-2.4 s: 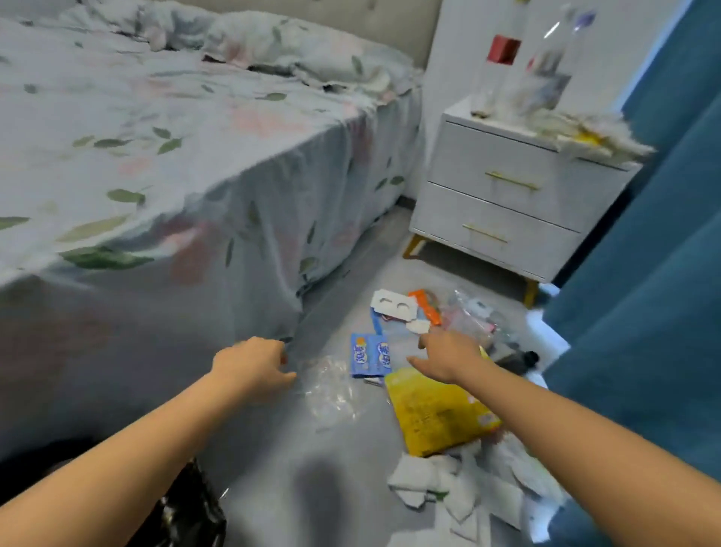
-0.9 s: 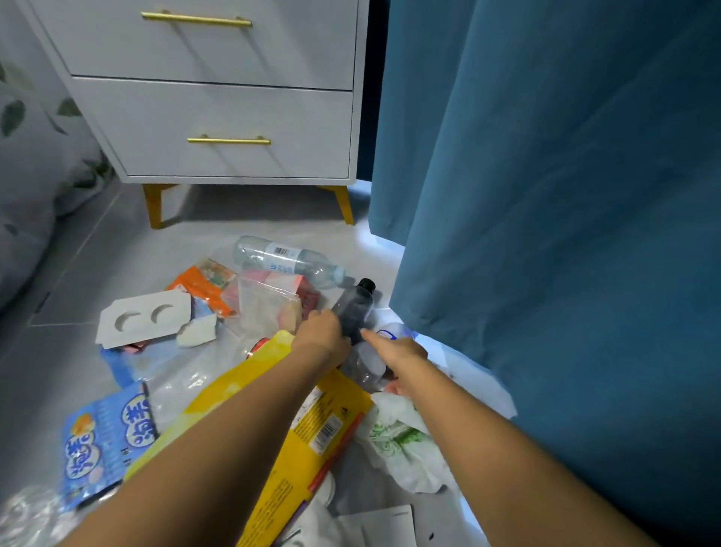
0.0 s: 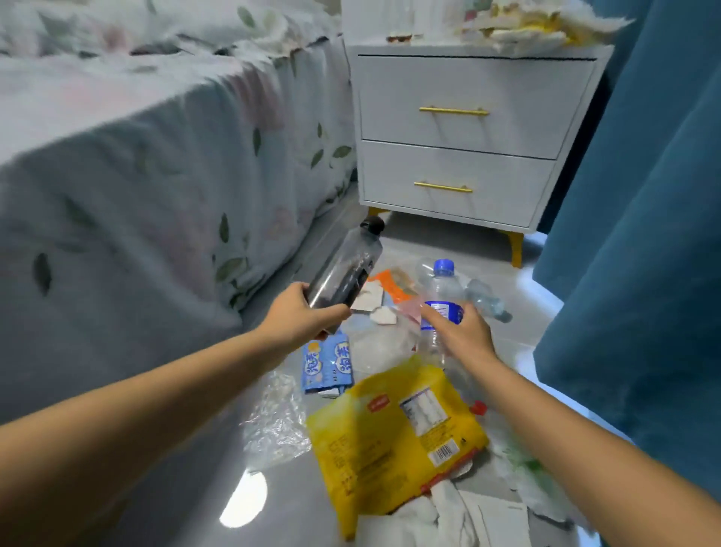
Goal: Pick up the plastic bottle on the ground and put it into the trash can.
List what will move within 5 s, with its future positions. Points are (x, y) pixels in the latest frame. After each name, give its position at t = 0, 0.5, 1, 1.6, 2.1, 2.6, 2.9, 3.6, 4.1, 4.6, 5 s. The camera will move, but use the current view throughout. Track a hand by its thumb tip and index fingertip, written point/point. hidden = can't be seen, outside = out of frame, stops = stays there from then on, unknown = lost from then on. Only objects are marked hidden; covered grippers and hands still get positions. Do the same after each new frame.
small bottle with dark blue label and cap: (440, 312) outside hidden hidden hidden hidden hidden hidden hidden hidden hidden
water bottle with red cap: hidden hidden hidden hidden hidden hidden hidden (458, 370) (458, 370) (438, 379) (436, 377)
clear bottle with pale blue lettered label: (478, 293) (478, 293) (478, 293) (478, 293) (478, 293) (478, 293) (478, 293) (478, 293) (454, 281) (447, 285) (461, 284)
left hand: (348, 315)/(333, 306) outside unknown
right hand: (420, 302)/(443, 306) outside unknown

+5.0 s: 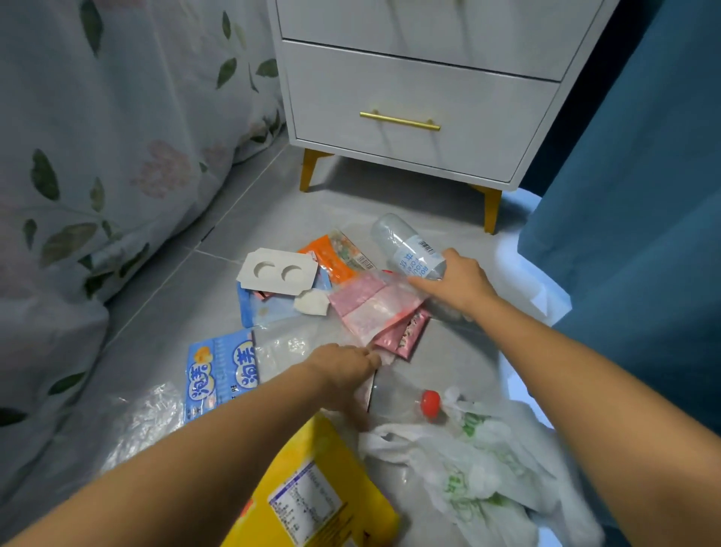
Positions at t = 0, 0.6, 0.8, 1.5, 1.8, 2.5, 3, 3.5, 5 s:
water bottle with red cap: (377, 395) outside hidden hidden hidden hidden hidden hidden hidden
clear bottle with pale blue lettered label: (419, 259) (199, 264) outside hidden hidden hidden hidden hidden hidden
left hand: (371, 419)/(375, 360) outside unknown
right hand: (408, 278)/(438, 263) (111, 293)/(158, 279) unknown

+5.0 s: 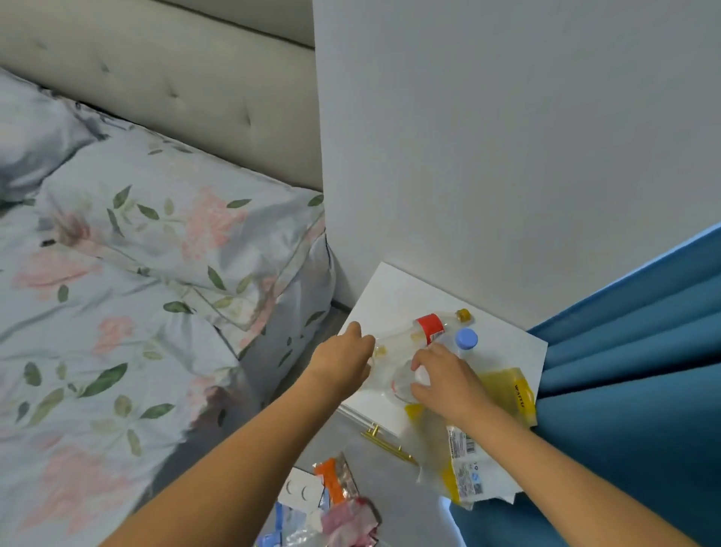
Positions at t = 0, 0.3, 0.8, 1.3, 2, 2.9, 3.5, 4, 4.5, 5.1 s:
cola bottle with red label and yellow cap: (366, 363) (270, 397) outside hidden outside outside stops
clear bottle with white cap: (410, 381) (321, 399) outside outside outside hidden hidden hidden hidden hidden
empty bottle with red barcode label and yellow cap: (419, 333) (419, 333) (419, 333) (419, 333) (419, 333) (419, 333) (419, 333) (415, 331) (367, 337) outside
water bottle with periwinkle cap: (457, 347) (457, 347) (457, 347) (457, 347) (457, 347) (457, 347) (457, 347) (443, 353) (408, 352) outside
left hand: (362, 356)/(361, 344) (255, 396)/(251, 381) outside unknown
right hand: (412, 377)/(411, 361) (309, 394)/(310, 376) outside unknown

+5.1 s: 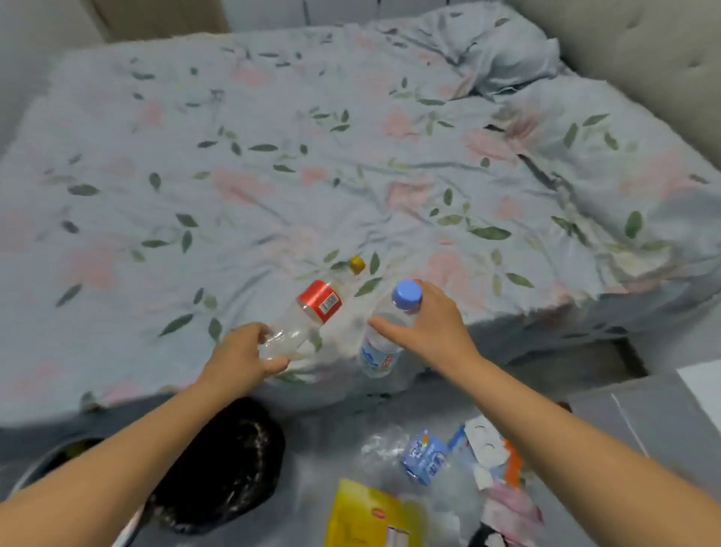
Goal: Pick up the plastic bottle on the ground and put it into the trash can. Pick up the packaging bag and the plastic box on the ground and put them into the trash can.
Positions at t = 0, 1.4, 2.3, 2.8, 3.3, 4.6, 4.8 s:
empty bottle with red barcode label and yellow cap: (311, 309) (32, 527) (22, 545) stops
water bottle with periwinkle cap: (389, 330) (78, 480) (85, 488) (96, 479) stops
left hand: (290, 360)/(271, 337) (54, 543)/outside outside outside (320, 514)/(325, 509) (382, 535)/(386, 494) (378, 525)/(382, 483)
right hand: (370, 318)/(390, 297) (51, 461)/(97, 440) (83, 476)/(111, 452) (83, 397)/(58, 392) (482, 465)/(475, 456) outside (422, 544)/(434, 537)

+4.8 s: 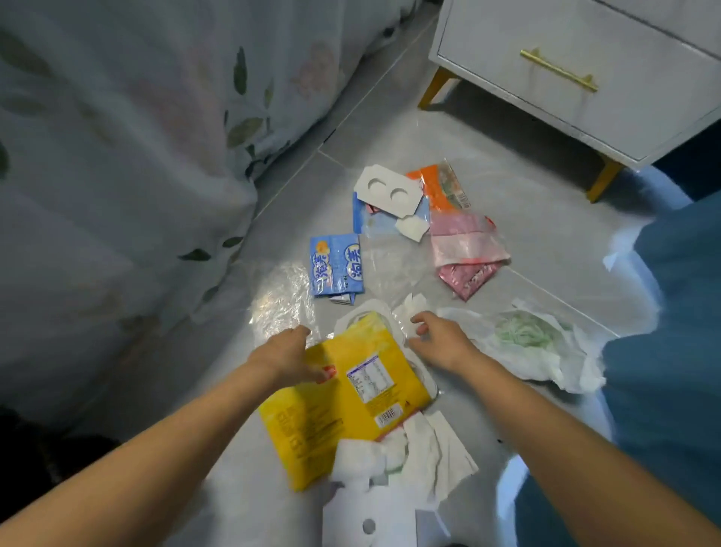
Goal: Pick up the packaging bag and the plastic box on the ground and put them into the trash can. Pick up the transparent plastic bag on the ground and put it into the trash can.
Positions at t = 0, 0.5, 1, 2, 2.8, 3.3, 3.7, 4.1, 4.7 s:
yellow packaging bag: (341, 397) (318, 401) outside hidden outside outside outside outside hidden
white plastic box: (397, 336) (390, 346) (247, 302) hidden outside hidden hidden hidden hidden
left hand: (335, 376)/(309, 333) (325, 376)/(307, 360) outside unknown
right hand: (405, 343)/(412, 325) (383, 342)/(384, 347) (255, 279)/(258, 281) unknown

